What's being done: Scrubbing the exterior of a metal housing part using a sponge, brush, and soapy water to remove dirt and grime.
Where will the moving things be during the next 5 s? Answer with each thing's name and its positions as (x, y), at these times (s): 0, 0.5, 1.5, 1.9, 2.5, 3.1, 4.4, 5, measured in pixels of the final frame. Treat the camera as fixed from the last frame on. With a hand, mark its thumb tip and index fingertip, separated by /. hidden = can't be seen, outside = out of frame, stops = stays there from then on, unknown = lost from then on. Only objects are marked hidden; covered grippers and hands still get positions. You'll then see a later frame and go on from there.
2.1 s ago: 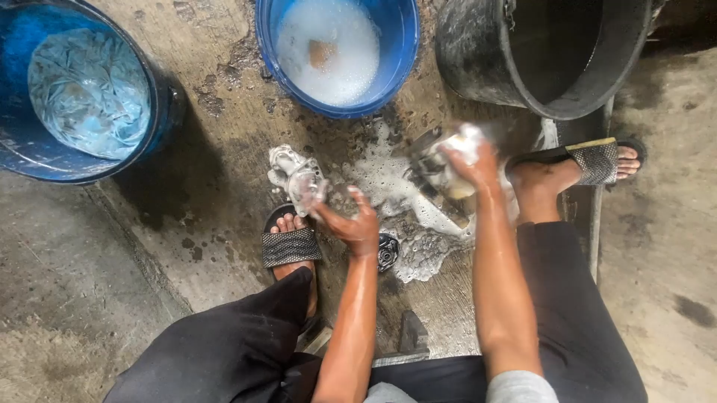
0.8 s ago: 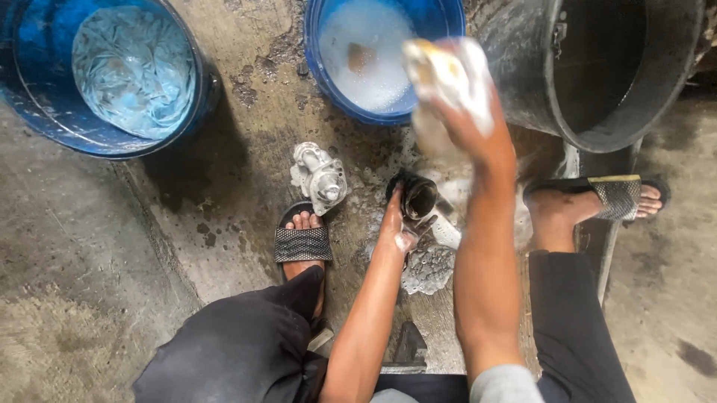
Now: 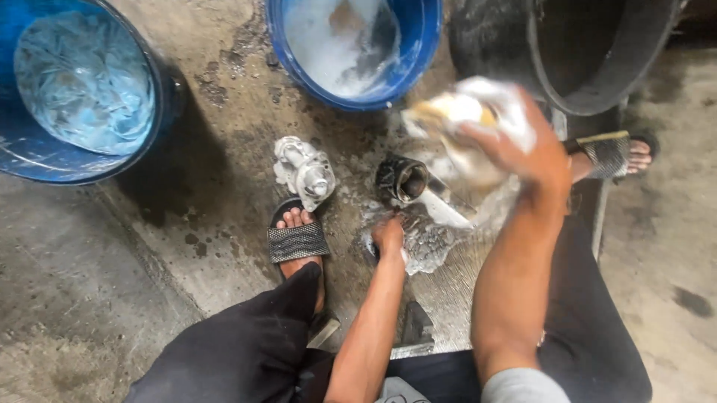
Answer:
yellow sponge: (454, 125) (430, 183) (399, 215) (399, 214) (367, 206) (369, 209) (417, 217) (427, 229)
dark cylindrical metal housing: (403, 180) (403, 180) (380, 237) (380, 239) (359, 246) (355, 231) (397, 240) (402, 253)
left hand: (403, 208)/(396, 212) (375, 211)/(360, 222) (373, 216)/(352, 215) (360, 223)/(349, 221) (342, 233)/(336, 231) (333, 226)/(332, 226) (383, 221)/(387, 223) (384, 226)/(389, 226)
right hand: (454, 133)/(464, 96) (411, 188)/(444, 173) (380, 227)/(409, 206) (380, 214)/(422, 206) (354, 225)/(375, 205) (367, 219)/(381, 204) (402, 221)/(431, 210) (418, 233)/(430, 227)

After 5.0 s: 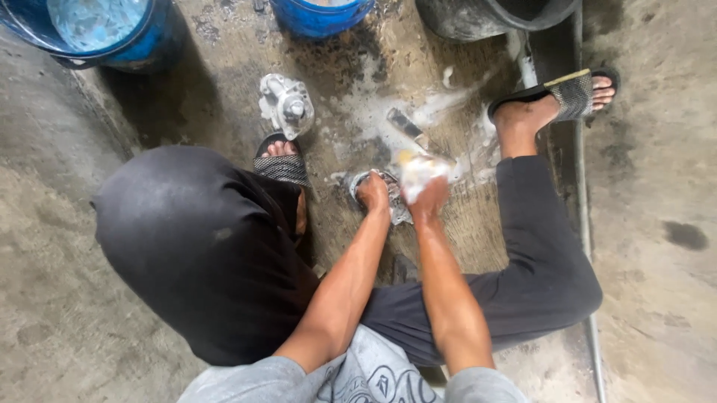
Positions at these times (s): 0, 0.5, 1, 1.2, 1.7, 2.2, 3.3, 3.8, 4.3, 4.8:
yellow sponge: (417, 170) (426, 199) (401, 170) (394, 151) (409, 142) (420, 133) (408, 150) (395, 165) outside outside
dark cylindrical metal housing: (390, 184) (417, 176) (385, 138) (379, 131) (379, 125) (387, 131) (382, 128) (369, 132) (346, 118) (348, 108)
left hand: (376, 169)/(383, 174) (399, 171)/(398, 177) (376, 136)/(373, 137) (366, 133)/(362, 136) (369, 134)/(365, 135) (376, 148)/(375, 141) (363, 132)/(358, 130) (357, 131)/(345, 127) (370, 115)/(328, 114) (368, 104)/(323, 98)
right hand: (409, 176)/(419, 168) (435, 181)/(447, 180) (398, 160)/(412, 160) (378, 161)/(395, 157) (388, 147)/(414, 141) (404, 140)/(423, 126) (403, 142)/(406, 134) (392, 145)/(397, 143) outside outside

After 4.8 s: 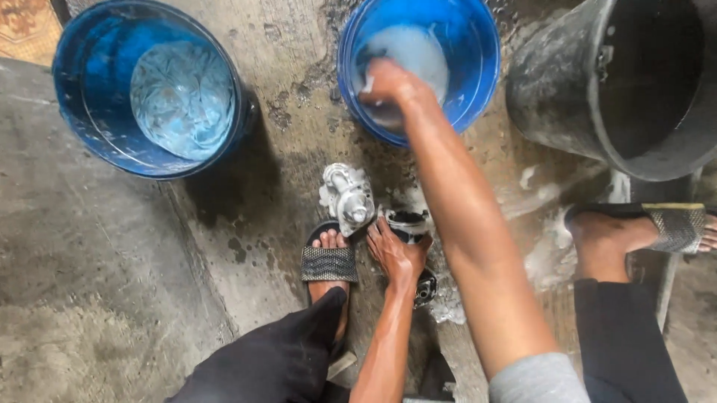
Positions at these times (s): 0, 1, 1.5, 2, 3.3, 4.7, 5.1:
yellow sponge: (375, 98) (493, 308) (501, 314) (504, 315) (503, 297) (498, 291) (492, 292)
dark cylindrical metal housing: (406, 225) (448, 292) stops
left hand: (429, 235)/(381, 215) (419, 257)/(409, 247) (413, 261)/(408, 250) stops
right hand: (365, 73)/(365, 73) (485, 320)/(511, 293) (490, 308)/(507, 293) (482, 314)/(504, 298) (484, 288)/(507, 279) (480, 288)/(504, 279) (476, 290)/(501, 281)

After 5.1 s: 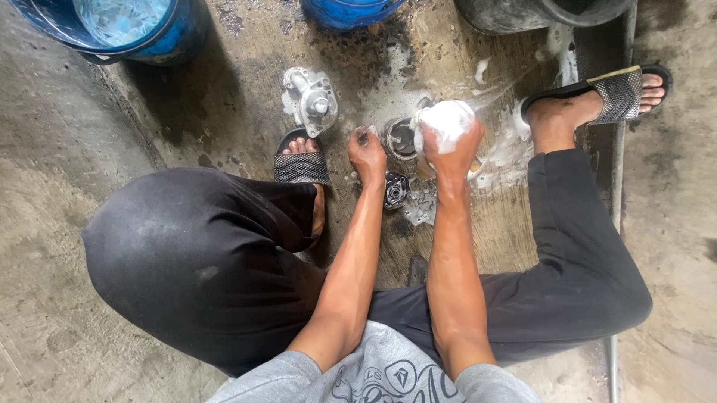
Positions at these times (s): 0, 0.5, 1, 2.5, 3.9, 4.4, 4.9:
yellow sponge: (441, 127) (446, 130) (436, 139) (463, 139) (448, 146) (438, 146) (434, 142)
left hand: (371, 134)/(369, 128) (369, 137)/(367, 131) (368, 140)/(370, 138) (366, 140)/(372, 138) (427, 139)/(426, 136) (353, 114)/(363, 117) (353, 123)/(363, 121)
right hand: (426, 124)/(449, 116) (419, 120)/(464, 114) (405, 140)/(455, 123) (432, 140)/(467, 132) (452, 156)/(455, 148) (425, 144)/(436, 130) (434, 133)/(433, 129)

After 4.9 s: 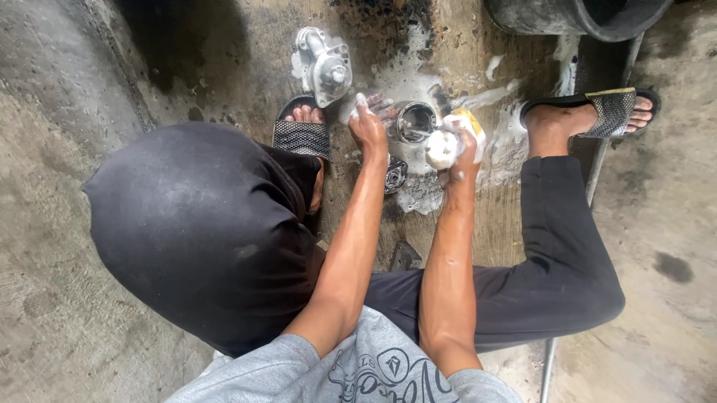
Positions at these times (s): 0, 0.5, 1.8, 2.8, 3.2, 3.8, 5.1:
yellow sponge: (451, 139) (454, 137) (452, 139) hidden hidden outside outside
wooden-handled scrub brush: (444, 106) (444, 106) (444, 106) (444, 106) (440, 127) outside (591, 102)
round black metal end cap: (394, 174) (394, 174) (394, 174) (394, 174) (395, 177) (414, 169) (443, 150)
left hand: (365, 106)/(374, 106) (361, 106)/(372, 106) (364, 105)/(373, 109) (395, 142)/(371, 141) (394, 199)/(382, 163) (426, 187)/(399, 161) (398, 127)/(421, 131)
right hand: (451, 129)/(449, 125) (454, 131)/(455, 130) (451, 127)/(451, 130) (447, 129)/(473, 121) (431, 153)/(445, 144) outside (500, 149)/(527, 118)

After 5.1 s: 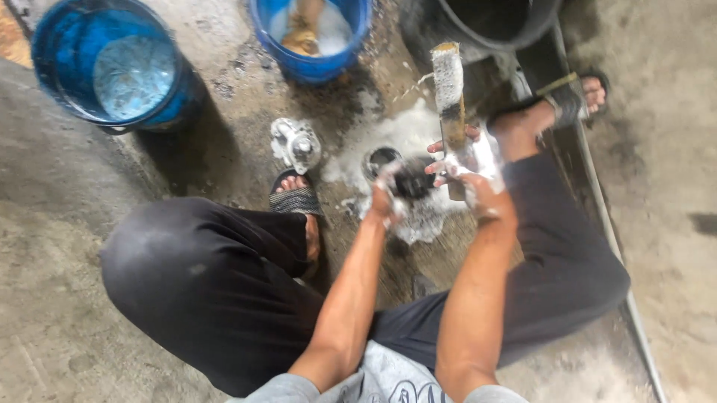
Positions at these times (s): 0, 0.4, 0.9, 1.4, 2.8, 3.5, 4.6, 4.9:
wooden-handled scrub brush: (451, 118) (419, 166) (397, 170) (404, 174) (395, 169) (422, 174) (434, 179) (427, 172)
round black metal end cap: (412, 179) (387, 161) (376, 162) (381, 140) (388, 148) (390, 144) (402, 156) (406, 157)
left hand: (380, 173)/(403, 171) (357, 149)/(372, 138) (349, 147)/(362, 131) (365, 141)/(369, 123) (357, 136)/(370, 122) (354, 127)/(373, 122) (379, 140)/(384, 129) (371, 132)/(388, 122)
right hand: (450, 166)/(460, 137) (437, 187)/(426, 190) (410, 179)/(423, 177) (412, 183)/(419, 179) (409, 183)/(424, 180) (423, 175)/(432, 179) (435, 171)/(433, 172) (424, 184)/(427, 176)

